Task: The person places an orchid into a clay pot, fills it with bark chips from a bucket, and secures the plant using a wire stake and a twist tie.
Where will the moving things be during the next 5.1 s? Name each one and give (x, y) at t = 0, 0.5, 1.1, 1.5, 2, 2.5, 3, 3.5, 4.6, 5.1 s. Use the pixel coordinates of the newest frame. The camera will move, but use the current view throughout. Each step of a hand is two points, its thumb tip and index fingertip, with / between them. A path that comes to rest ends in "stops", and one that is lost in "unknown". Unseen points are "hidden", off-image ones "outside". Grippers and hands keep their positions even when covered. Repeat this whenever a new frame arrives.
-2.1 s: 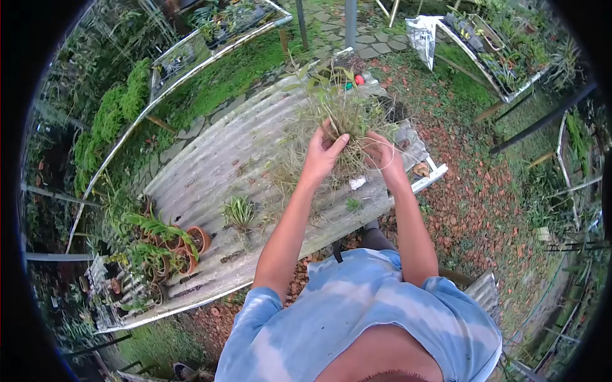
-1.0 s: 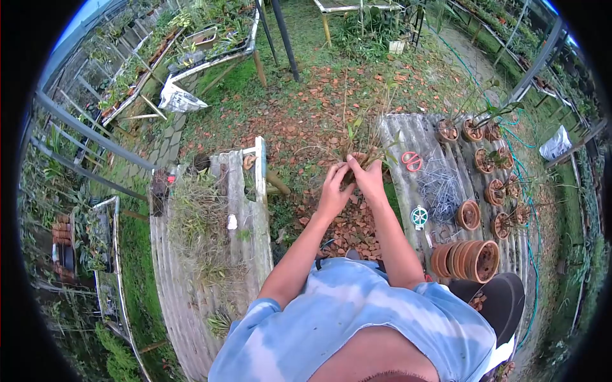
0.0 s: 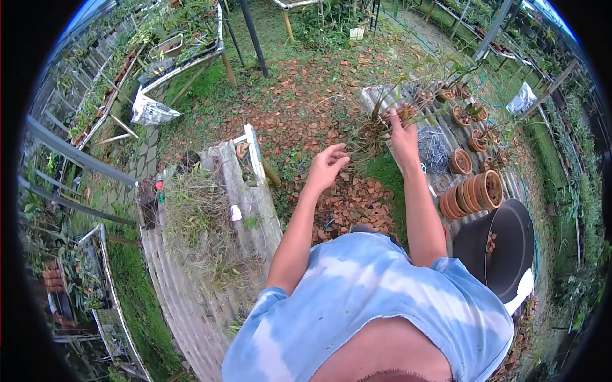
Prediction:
orchid plant with tangled roots: (397, 115) (392, 114) (400, 122) (402, 122) (392, 124) (426, 124) (444, 120) (436, 105) (484, 127) (491, 127)
left hand: (347, 159)/(342, 144) (304, 162)/(283, 137) (337, 150)/(338, 148) (314, 156)/(302, 129) (395, 173)/(376, 125) (427, 166)/(408, 103) (454, 148)/(454, 132) (446, 118)/(446, 109) (469, 156)/(459, 115) (462, 153)/(440, 115)
right hand: (393, 110)/(398, 105) (386, 112)/(389, 105) (395, 117)/(396, 113) (396, 121)/(396, 113) (391, 117)/(388, 110) (432, 120)/(425, 114) (456, 121)/(440, 109) (477, 147)/(467, 147) (477, 140)/(470, 131) (486, 141)/(480, 133)

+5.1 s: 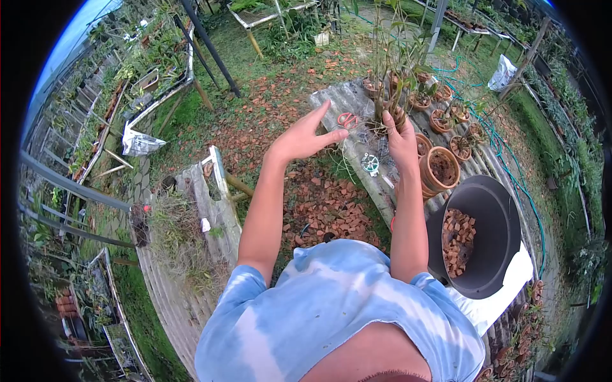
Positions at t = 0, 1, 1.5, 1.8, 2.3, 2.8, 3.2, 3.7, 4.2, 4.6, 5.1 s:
orchid plant with tangled roots: (392, 95) (459, 135) (434, 111) (431, 94) (454, 113) (465, 124) (459, 135) (454, 144) stops
left hand: (344, 133)/(325, 102) (472, 171)/(463, 147) (455, 131)/(449, 118) (449, 110)/(443, 98) (455, 134)/(454, 127) (465, 138)/(465, 130) (461, 151)/(461, 144) (453, 157)/(454, 147) (454, 159)/(455, 150) (458, 160)/(458, 152) (457, 162)/(455, 157)
right hand: (386, 113)/(382, 106) (481, 159)/(466, 134) (423, 159)/(444, 136) (422, 143)/(422, 144) (441, 159)/(445, 161) (455, 171)/(458, 165) (447, 167)/(451, 159) (450, 175)/(457, 164) (452, 187)/(453, 185) (443, 179)/(442, 179) (439, 182)/(440, 177)

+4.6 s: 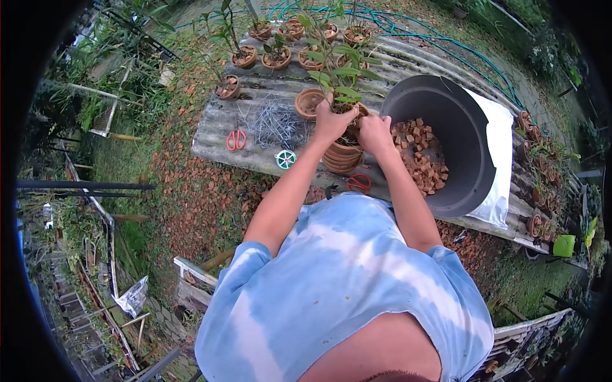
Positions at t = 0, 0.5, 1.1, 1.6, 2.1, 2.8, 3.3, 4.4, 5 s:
orchid plant with tangled roots: (341, 88) (342, 89) (341, 98) (343, 101) (335, 100) (336, 106) (333, 107) (326, 103) (333, 107)
handful of bark chips: hidden hidden hidden hidden hidden hidden (383, 167) (353, 122) (356, 134)
left hand: (355, 106)/(349, 97) (357, 108)/(350, 103) (360, 116)/(347, 108) (362, 117)/(349, 109) (363, 108)/(342, 104) (366, 106)/(349, 105) (364, 111)/(346, 108) (353, 105)/(345, 106) (357, 119)/(345, 109)
right hand: (357, 129)/(357, 130) (354, 147)/(352, 140) (363, 135)/(363, 133) (408, 137)/(408, 135) (390, 148)/(395, 133) (380, 169)/(377, 151) (379, 168)/(377, 161) (353, 130)/(352, 119) (359, 140)/(362, 128)

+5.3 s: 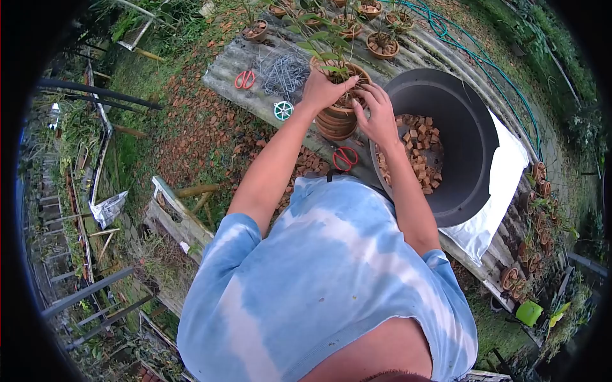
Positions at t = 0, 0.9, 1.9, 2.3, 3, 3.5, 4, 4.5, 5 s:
handful of bark chips: hidden hidden (380, 150) (378, 152) (398, 135) (419, 99) (355, 71) (356, 75) (351, 80)
left hand: (356, 80)/(347, 72) (357, 83)/(344, 75) (348, 87)/(335, 80) (356, 89)/(339, 82) (345, 87)/(329, 75) (350, 91)/(326, 75) (349, 92)/(336, 76) (350, 89)/(342, 73) (348, 95)/(335, 77)
right hand: (357, 102)/(359, 92) (378, 159)/(398, 139) (373, 156)/(380, 143) (379, 165)/(374, 144) (390, 141)/(394, 132) (424, 102)/(421, 81) (360, 70)/(354, 57) (351, 71)/(356, 63) (354, 66)/(354, 61)

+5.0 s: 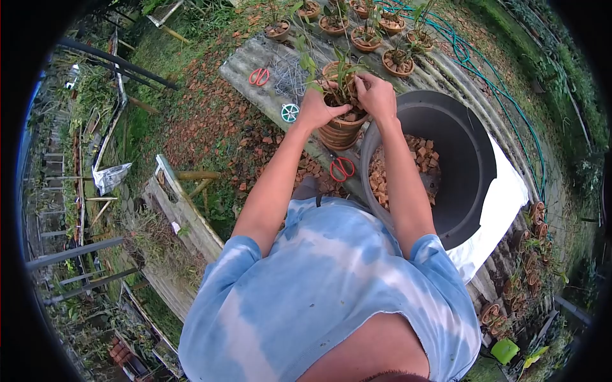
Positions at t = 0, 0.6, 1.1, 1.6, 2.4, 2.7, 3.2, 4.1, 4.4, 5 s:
orchid plant with tangled roots: (337, 88) (339, 87) (338, 89) (340, 89) (337, 89) (336, 89) (340, 89) (349, 85) stops
right hand: (359, 80)/(360, 75) (358, 77)/(358, 75) (364, 77)/(362, 73) (361, 80)/(358, 77) (350, 88)/(353, 82) (350, 91)/(353, 82) (353, 87)/(354, 79) (370, 102)/(369, 94) (370, 100)/(373, 91) (368, 113)/(369, 103)

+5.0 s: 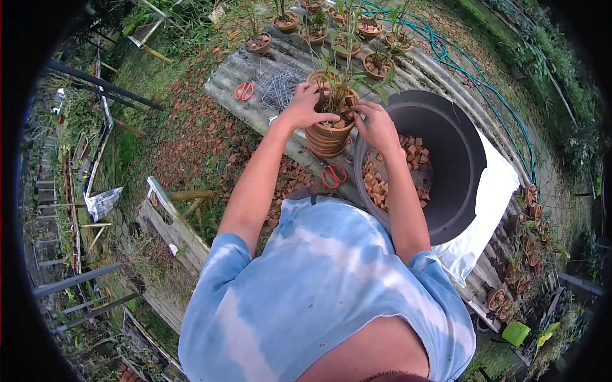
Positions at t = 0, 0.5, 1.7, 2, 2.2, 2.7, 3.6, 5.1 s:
handful of bark chips: hidden hidden hidden hidden hidden hidden (388, 188) (412, 173)
left hand: (337, 121)/(327, 94) (335, 121)/(327, 91) (336, 121)/(326, 92) (337, 120)/(326, 92) (335, 121)/(327, 89) (305, 95)/(306, 87) (382, 184)/(383, 172) (414, 161)/(412, 162)
right hand: (356, 119)/(356, 109) (355, 116)/(357, 96) (350, 121)/(354, 116) (352, 116)/(360, 115) (355, 113)/(365, 116) (363, 120)/(365, 124) (395, 192)/(404, 183) (424, 165)/(423, 157)

